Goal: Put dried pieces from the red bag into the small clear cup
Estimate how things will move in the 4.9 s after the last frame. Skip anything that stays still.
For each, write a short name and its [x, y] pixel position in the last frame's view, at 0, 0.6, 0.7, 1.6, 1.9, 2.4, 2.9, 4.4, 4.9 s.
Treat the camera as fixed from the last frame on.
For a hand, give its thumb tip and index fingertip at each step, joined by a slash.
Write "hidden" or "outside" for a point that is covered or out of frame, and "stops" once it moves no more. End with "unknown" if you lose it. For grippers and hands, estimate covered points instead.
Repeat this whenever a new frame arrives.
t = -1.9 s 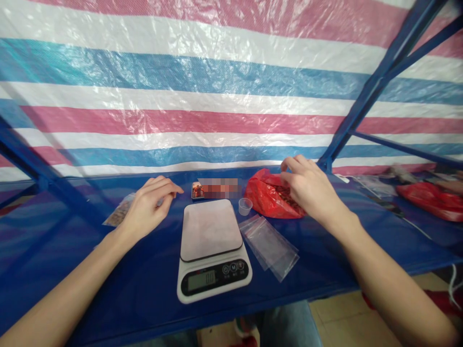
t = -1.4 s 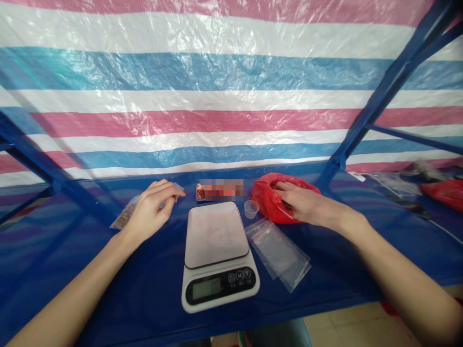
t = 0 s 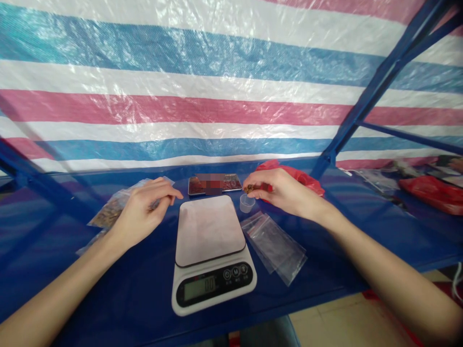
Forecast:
pinch of brown dried pieces: [250, 189] [250, 194] [250, 194] [246, 204] [246, 204] [246, 204] [246, 204] [246, 204] hidden
pinch of brown dried pieces: hidden hidden hidden hidden hidden hidden hidden [277, 166] [246, 193]
left hand: [170, 193]/[183, 201] [172, 195]/[183, 205] [173, 195]/[183, 205] [173, 192]/[184, 201] [177, 185]/[186, 194] [163, 186]/[175, 195] [164, 188]/[176, 196] [165, 191]/[176, 199] [166, 191]/[178, 200]
right hand: [246, 194]/[246, 196] [247, 199]/[243, 201] [248, 198]/[243, 202] [256, 209]/[259, 210] [256, 185]/[257, 191] [282, 159]/[287, 169] [284, 185]/[277, 184] [274, 168]/[269, 168] [245, 196]/[241, 193]

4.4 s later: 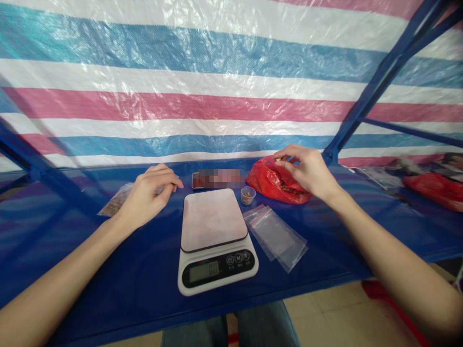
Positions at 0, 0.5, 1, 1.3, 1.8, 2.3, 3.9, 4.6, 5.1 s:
pinch of brown dried pieces: [279, 160] [248, 186] [247, 186] [248, 184] [249, 184] hidden hidden hidden hidden
pinch of brown dried pieces: hidden hidden hidden hidden hidden hidden hidden [264, 170] [249, 187]
right hand: [276, 162]/[271, 162] [247, 188]/[243, 185] [246, 188]/[243, 187] [247, 187]/[244, 184] [248, 186]/[247, 184] [250, 184]/[245, 179] [286, 186]/[272, 184] [264, 172]/[258, 171] [252, 188]/[243, 186]

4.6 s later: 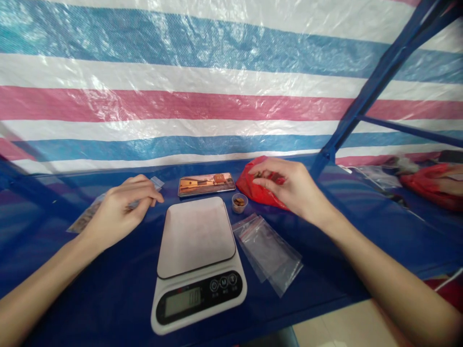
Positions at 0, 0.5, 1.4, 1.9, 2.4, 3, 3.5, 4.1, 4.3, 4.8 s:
pinch of brown dried pieces: [255, 177] [238, 196] [251, 201] [240, 195] hidden hidden hidden hidden hidden hidden
right hand: [254, 180]/[249, 178] [242, 197]/[232, 195] [253, 203]/[252, 205] [242, 194]/[241, 195] [242, 201]/[226, 185] [238, 200]/[235, 201] [242, 200]/[235, 199] [242, 201]/[237, 187] [265, 190]/[254, 193] [289, 182]/[279, 180]

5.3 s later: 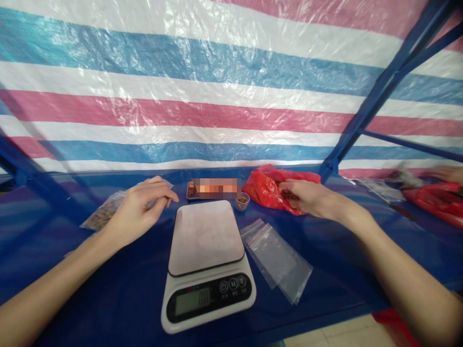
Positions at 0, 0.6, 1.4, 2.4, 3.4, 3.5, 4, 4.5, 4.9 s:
pinch of brown dried pieces: hidden [284, 176] [242, 195] [243, 203] [243, 203] [242, 202] [242, 203] stops
right hand: [288, 200]/[280, 199] [284, 177]/[279, 179] [244, 197]/[240, 197] [243, 205]/[241, 207] [247, 200]/[240, 204] [247, 201]/[239, 203] [243, 201]/[239, 203] [244, 197]/[237, 200] [241, 204]/[235, 204]

